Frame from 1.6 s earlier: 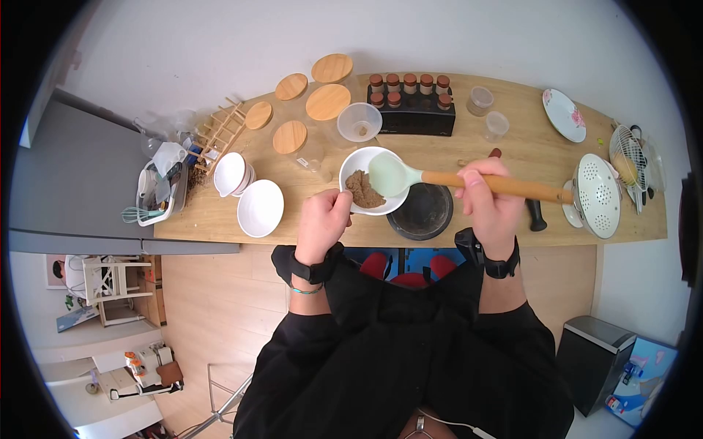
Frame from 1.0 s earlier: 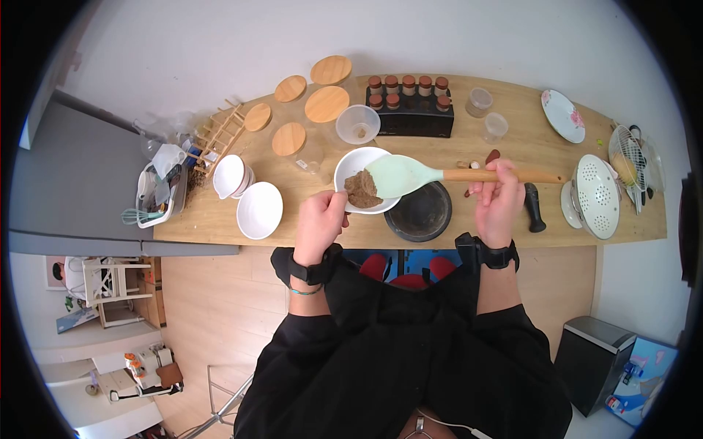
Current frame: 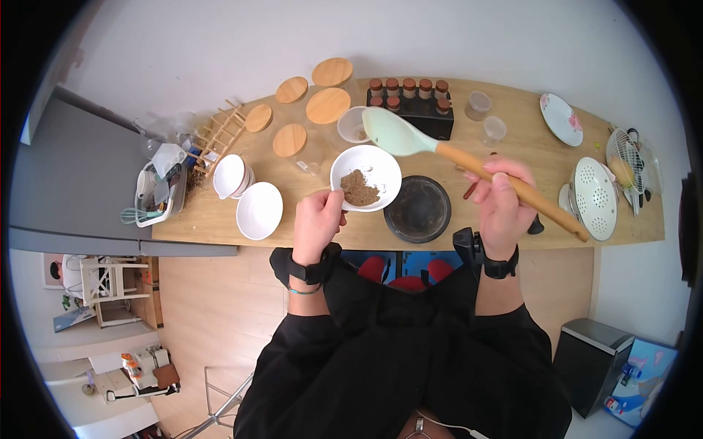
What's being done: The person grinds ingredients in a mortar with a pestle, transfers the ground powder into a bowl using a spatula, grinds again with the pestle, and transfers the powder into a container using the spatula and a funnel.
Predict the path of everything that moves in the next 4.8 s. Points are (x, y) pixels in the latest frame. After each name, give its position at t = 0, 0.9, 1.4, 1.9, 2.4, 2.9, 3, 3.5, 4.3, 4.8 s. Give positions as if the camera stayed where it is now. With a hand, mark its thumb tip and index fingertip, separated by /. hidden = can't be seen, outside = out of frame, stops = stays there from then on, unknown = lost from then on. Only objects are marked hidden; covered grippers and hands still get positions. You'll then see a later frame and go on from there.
mint green spatula with wooden handle: (458, 157) (463, 170) (449, 131) (467, 167) (450, 172) (470, 155) (466, 137) (470, 168) (458, 171) (454, 131)
right hand: (493, 173)/(486, 165) (508, 160)/(494, 162) (491, 142)/(479, 134) (506, 169)/(497, 163) (484, 158)/(472, 163) (524, 155)/(506, 154) (518, 148)/(503, 141) (512, 173)/(504, 168) (503, 159)/(489, 161) (503, 141)/(489, 134)

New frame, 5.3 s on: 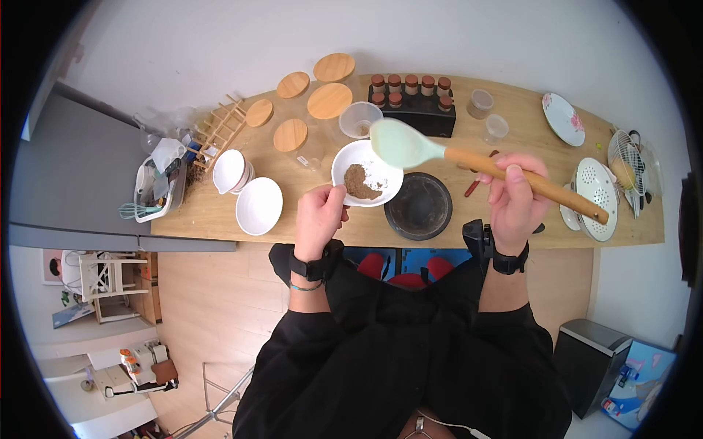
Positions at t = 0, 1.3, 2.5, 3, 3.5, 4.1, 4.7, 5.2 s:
mint green spatula with wooden handle: (469, 159) (452, 128) (454, 167) (465, 125) (471, 150) (450, 169) (462, 166) (451, 130)
right hand: (509, 167)/(501, 158) (501, 141)/(489, 133) (501, 155)/(484, 157) (516, 136)/(500, 129) (514, 159)/(502, 149) (483, 151)/(471, 157) (513, 157)/(496, 158) (498, 141)/(486, 132)

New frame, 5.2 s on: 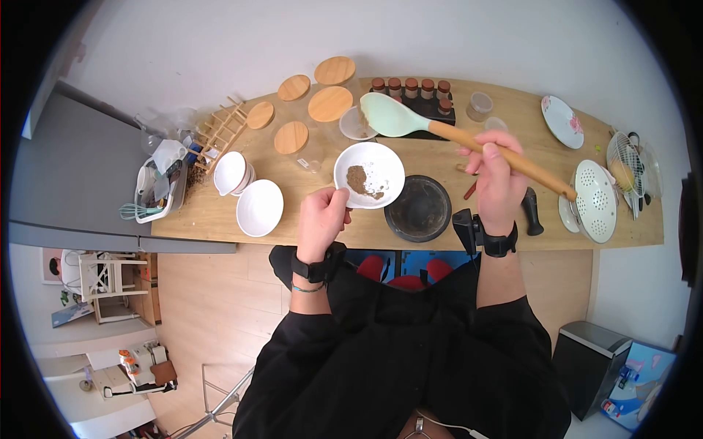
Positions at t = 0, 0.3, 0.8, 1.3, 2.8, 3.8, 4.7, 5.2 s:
mint green spatula with wooden handle: (450, 133) (466, 147) (450, 168) (459, 167) (451, 171) (451, 139) (447, 172) (461, 164)
right hand: (496, 144)/(484, 135) (503, 162)/(494, 153) (484, 152)/(474, 156) (508, 156)/(492, 159) (485, 153)/(474, 159) (486, 158)/(477, 147) (483, 155)/(471, 160) (510, 156)/(495, 157)

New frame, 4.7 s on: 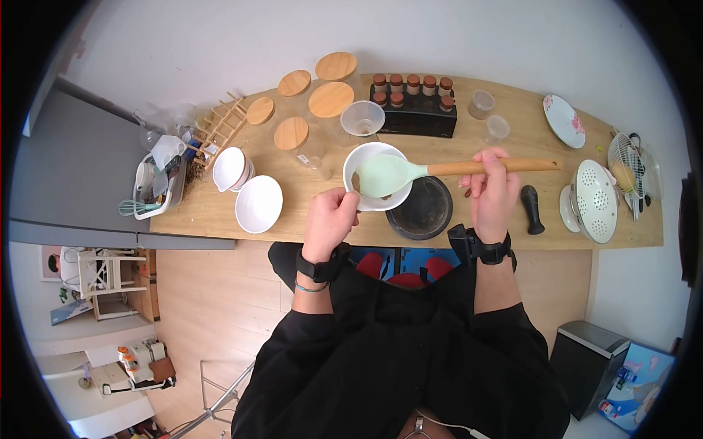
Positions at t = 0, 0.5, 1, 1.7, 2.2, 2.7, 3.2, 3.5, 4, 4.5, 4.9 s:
small white bowl: (377, 177) (375, 176) (372, 172) (375, 174) (368, 176) (362, 163) (349, 101) (349, 91) (349, 99) stops
mint green spatula with wooden handle: (450, 169) (464, 162) (458, 135) (472, 170) (485, 181) (508, 179) (477, 144) (464, 127) (428, 122) (430, 142) (421, 142)
left hand: (354, 193)/(357, 210) (351, 190)/(354, 210) (347, 188)/(350, 207) (350, 190)/(352, 208) (342, 193)/(344, 213) (329, 181)/(333, 202) (314, 114)/(309, 131) (317, 101)/(312, 117) (315, 106)/(310, 123) stops
right hand: (487, 153)/(475, 158) (514, 154)/(499, 156) (499, 151)/(486, 138) (488, 153)/(483, 159) (541, 180)/(525, 176) (578, 199)/(555, 184) (526, 186)/(519, 166) (485, 150)/(487, 133) (448, 132)/(455, 122) (439, 148)/(442, 141) (426, 146)/(431, 137)

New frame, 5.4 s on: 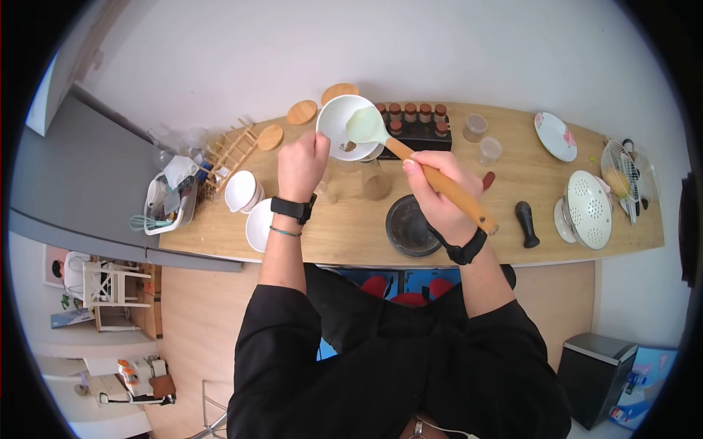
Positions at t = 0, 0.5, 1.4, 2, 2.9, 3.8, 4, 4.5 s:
mint green spatula with wooden handle: (409, 157) (407, 151) (404, 156) (407, 161) (409, 162) (416, 172) (415, 174) (420, 174)
right hand: (408, 162)/(414, 156) (409, 157)/(415, 150) (407, 158)/(411, 153) (404, 163)/(412, 160) (407, 165)/(414, 163) (416, 175)/(422, 174) (413, 174)/(420, 174) (422, 174)/(427, 173)

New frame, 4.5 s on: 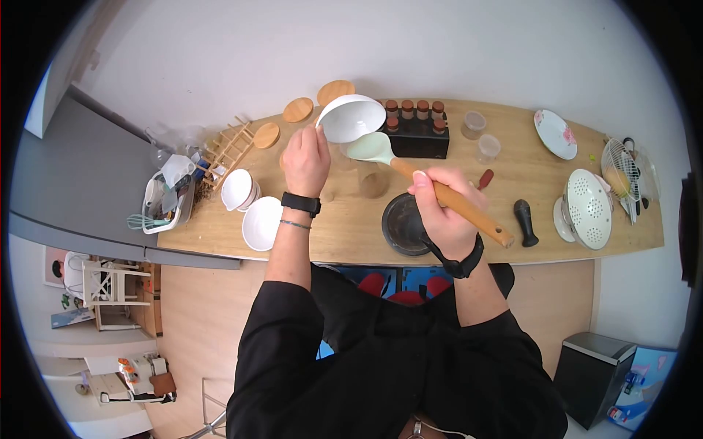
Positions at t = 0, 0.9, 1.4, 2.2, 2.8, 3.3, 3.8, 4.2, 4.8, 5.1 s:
small white bowl: (351, 117) (316, 228) (315, 219) (321, 221) stops
mint green spatula with wooden handle: (414, 173) (481, 208) (442, 203) (415, 173) (380, 174) (397, 176) (445, 201) (456, 263) (459, 241) (466, 235)
clear plastic funnel: (354, 147) (354, 147) (354, 147) (354, 147) (354, 141) (354, 143) (331, 139) (308, 213) (317, 217) (317, 217)
left hand: (320, 128)/(316, 139) (298, 240)/(308, 253) (309, 238)/(321, 243) (384, 150)/(371, 116) (379, 149)/(368, 131) (374, 149)/(364, 132) (346, 139)/(337, 127) (319, 212)/(303, 198) (373, 226)/(364, 217) (398, 235)/(388, 227)
right hand: (415, 174)/(421, 173) (490, 227)/(478, 217) (443, 239)/(444, 217) (412, 208)/(417, 189) (383, 201)/(388, 181) (393, 209)/(398, 189) (435, 239)/(445, 212) (482, 283)/(457, 282) (458, 244)/(456, 232) (463, 234)/(463, 227)

